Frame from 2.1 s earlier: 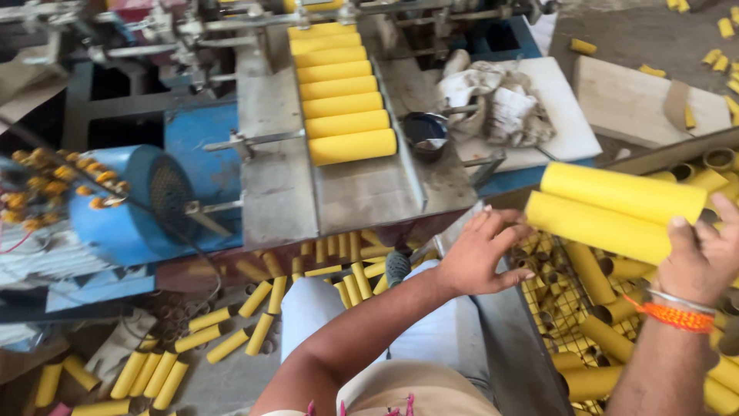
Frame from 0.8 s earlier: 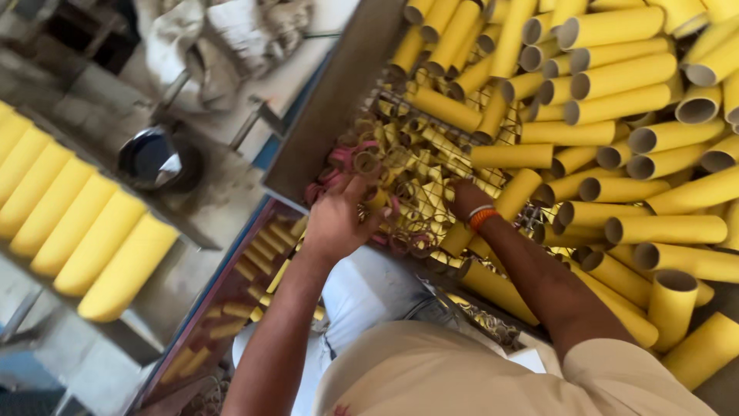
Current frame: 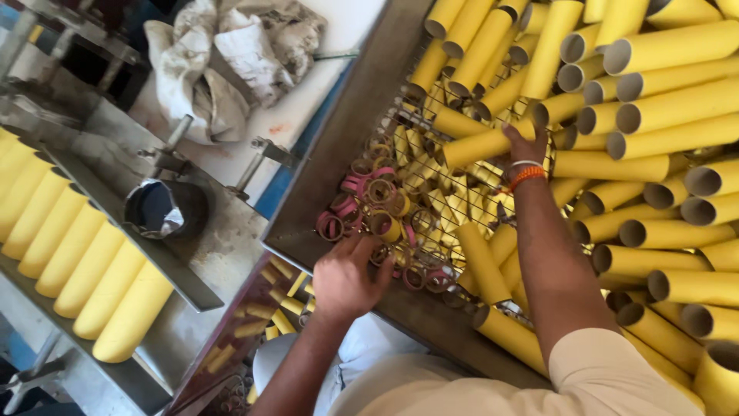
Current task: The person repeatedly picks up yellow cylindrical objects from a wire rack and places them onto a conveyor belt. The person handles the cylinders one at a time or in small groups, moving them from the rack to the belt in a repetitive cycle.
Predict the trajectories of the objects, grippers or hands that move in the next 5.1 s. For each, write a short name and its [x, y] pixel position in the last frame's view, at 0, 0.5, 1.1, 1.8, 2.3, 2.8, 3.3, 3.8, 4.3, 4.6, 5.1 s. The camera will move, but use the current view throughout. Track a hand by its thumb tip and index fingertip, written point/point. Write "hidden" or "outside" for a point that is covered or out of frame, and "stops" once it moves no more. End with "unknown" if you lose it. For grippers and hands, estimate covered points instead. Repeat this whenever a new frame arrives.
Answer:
pair of yellow cardboard tubes: [483, 139] [454, 140] [339, 167] [154, 326] [155, 307] [103, 298] stops
pair of yellow cardboard tubes: hidden hidden hidden hidden hidden [600, 160] [596, 162] [414, 166] [179, 326] [184, 319] [109, 301]
left hand: [393, 257]/[379, 241] [389, 253]/[374, 235] [328, 333]/[268, 284] [197, 340]/[138, 322] [199, 320]/[154, 295] [428, 292]/[423, 265] [425, 292]/[417, 267] [382, 345]/[344, 307] [215, 356]/[156, 338] [218, 349]/[168, 328] [378, 289]/[360, 251]
right hand: [504, 126]/[534, 117] [484, 140]/[499, 141] [403, 139]/[391, 117] [141, 301]/[141, 284] [407, 207]/[411, 195] [568, 174]/[608, 158] [603, 139]/[608, 126] [479, 154]/[473, 148] [213, 282]/[187, 285] [303, 234]/[289, 224] [464, 249]/[463, 233]

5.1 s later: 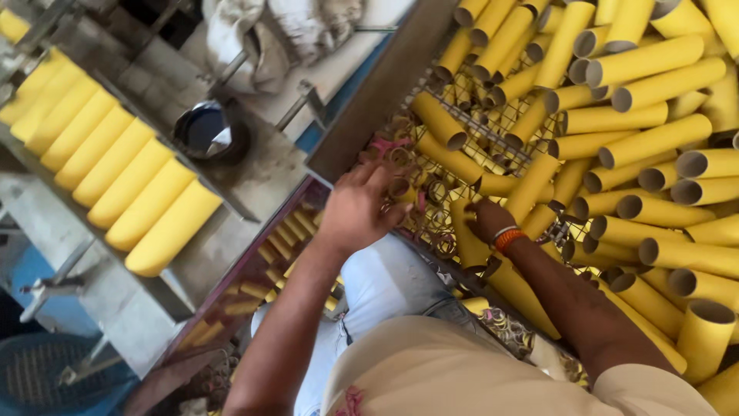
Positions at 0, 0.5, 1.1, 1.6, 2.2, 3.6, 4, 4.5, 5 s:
pair of yellow cardboard tubes: [445, 139] [470, 94] [459, 128] [438, 154] [254, 199] [143, 207] stops
pair of yellow cardboard tubes: hidden hidden hidden hidden hidden [442, 145] [452, 183] [455, 199] [463, 188]
left hand: [405, 208]/[393, 172] [428, 192]/[420, 170] [428, 193]/[414, 182] [420, 187]/[409, 178] [340, 258]/[283, 208] [424, 196]/[418, 176] [421, 198]/[412, 185] [419, 201]/[410, 182] [422, 368]/[412, 307]
right hand: [468, 223]/[469, 208] [469, 124]/[498, 108] [482, 124]/[483, 104] [464, 169]/[455, 157] [356, 116]/[352, 65] [437, 171]/[440, 130] [441, 164]/[438, 134] [474, 182]/[474, 165] [480, 127]/[485, 119]

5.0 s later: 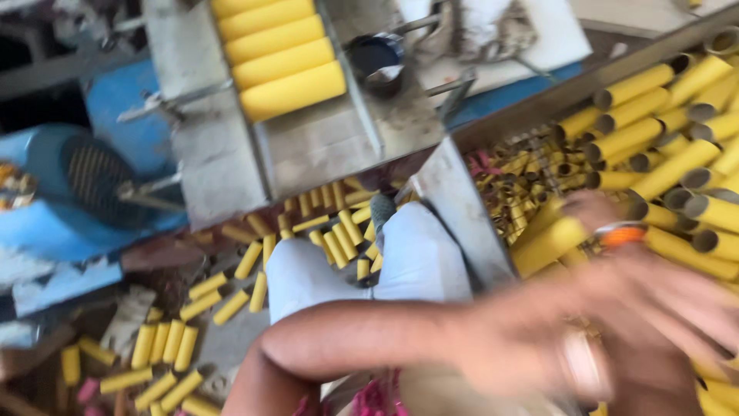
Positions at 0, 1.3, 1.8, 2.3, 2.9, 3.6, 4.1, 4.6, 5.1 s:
pair of yellow cardboard tubes: [547, 240] [278, 49] stops
pair of yellow cardboard tubes: hidden [555, 270] [555, 270] [556, 276] [578, 152] [294, 102] [276, 90] stops
pair of yellow cardboard tubes: hidden hidden hidden hidden hidden hidden [550, 311] [560, 327] [591, 270]
left hand: [574, 319]/[588, 266] [505, 170]/[447, 172] [523, 176]/[467, 204] [464, 229]/[416, 194] [447, 342]/[434, 225] [304, 141]/[284, 102] [498, 210]/[512, 178] [492, 247]/[497, 225] [519, 235]/[527, 200]
right hand: [586, 202]/[592, 198] [578, 188]/[586, 183] [526, 244]/[524, 231] [556, 252]/[569, 236] [632, 158]/[652, 132] [457, 103]/[461, 93] [576, 299]/[589, 292] [572, 276]/[572, 268] [606, 246]/[609, 230]

